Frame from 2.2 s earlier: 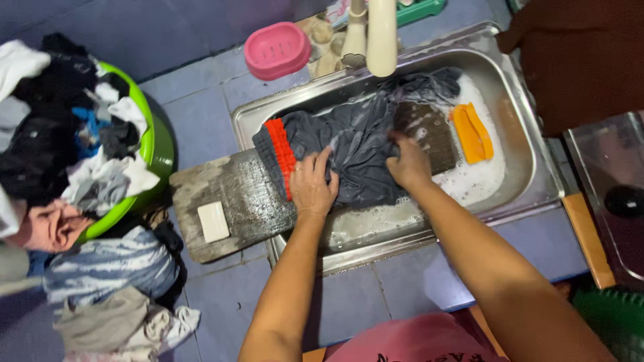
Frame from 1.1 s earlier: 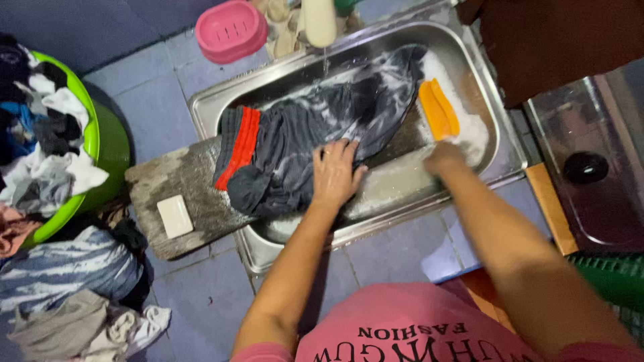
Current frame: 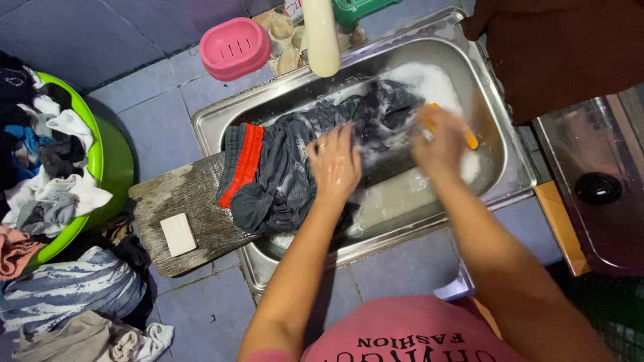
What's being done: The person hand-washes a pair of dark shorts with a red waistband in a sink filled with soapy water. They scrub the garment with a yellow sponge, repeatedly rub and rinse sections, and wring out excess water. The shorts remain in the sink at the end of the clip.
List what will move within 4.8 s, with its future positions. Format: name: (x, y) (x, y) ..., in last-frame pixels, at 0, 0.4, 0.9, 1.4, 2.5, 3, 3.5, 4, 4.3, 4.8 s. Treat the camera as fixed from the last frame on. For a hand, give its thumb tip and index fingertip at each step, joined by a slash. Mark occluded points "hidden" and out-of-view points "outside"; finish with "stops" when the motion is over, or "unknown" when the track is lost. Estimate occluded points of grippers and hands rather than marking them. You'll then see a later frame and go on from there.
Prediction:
dark shorts with red waistband: (307, 156) (315, 147) (312, 151) (306, 144) (306, 150) (307, 167) (300, 171) (331, 161) (356, 160) (399, 157)
yellow scrubbing sponge: (448, 125) (452, 115) (403, 101) (402, 90) (434, 92) (446, 117) stops
left hand: (355, 150)/(349, 125) (342, 166)/(328, 163) (298, 185)/(294, 177) (299, 182)/(294, 176) (299, 190)/(294, 182) (280, 197)/(277, 186) (261, 203)/(219, 192) (354, 210)/(338, 172) (288, 176)/(273, 131) (310, 129)/(310, 126)
right hand: (419, 131)/(421, 113) (430, 133)/(459, 97) (390, 114)/(408, 78) (391, 100)/(406, 65) (424, 109)/(450, 71) (376, 191)/(379, 157) (325, 247)/(321, 204) (336, 202)/(346, 169) (371, 188)/(368, 166) (472, 176)/(449, 137)

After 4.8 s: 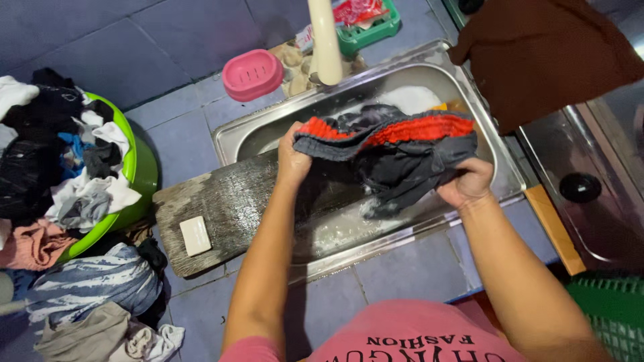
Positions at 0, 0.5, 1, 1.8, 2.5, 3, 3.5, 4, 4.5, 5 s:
dark shorts with red waistband: (392, 153) (397, 166) (392, 183) (398, 199) (369, 215) (369, 206) (367, 211) (365, 215) (362, 220) (389, 202)
left hand: (316, 132)/(316, 130) (329, 142)/(334, 125) (350, 203)/(359, 181) (391, 192)/(398, 178) (340, 238)/(326, 223) (347, 214)/(330, 206) (336, 198)/(325, 187) (325, 237)/(323, 235) (329, 231)/(329, 229) (316, 236)/(322, 218)
right hand: (454, 163)/(433, 133) (463, 169)/(444, 139) (421, 191)/(424, 156) (419, 183)/(422, 174) (407, 198)/(408, 188) (386, 221)/(382, 199) (367, 209)/(372, 204) (377, 211)/(363, 207) (382, 222)/(380, 208) (425, 168)/(427, 158)

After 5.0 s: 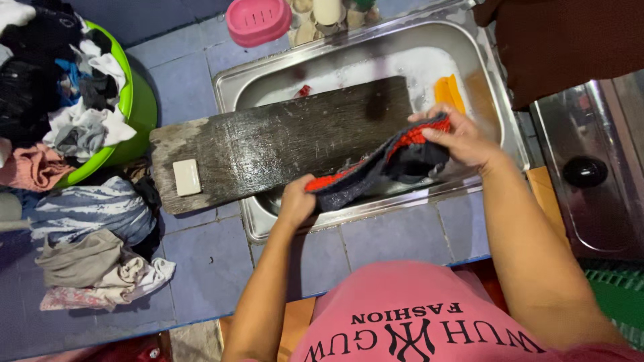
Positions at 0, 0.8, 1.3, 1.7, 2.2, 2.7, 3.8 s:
dark shorts with red waistband: (382, 166) (358, 139) (340, 143) (343, 140) (346, 141) (342, 139) (361, 130)
yellow scrubbing sponge: (449, 96) (446, 90) (354, 97) (392, 78) (370, 88) (354, 94) (329, 123)
left hand: (308, 194)/(316, 177) (316, 136)/(307, 124) (306, 128)/(299, 125) stops
right hand: (424, 134)/(427, 123) (430, 109)/(462, 80) (346, 118)/(353, 109) (379, 90)/(396, 55) (361, 108)/(372, 88) (348, 111)/(354, 89) (328, 134)/(339, 104)

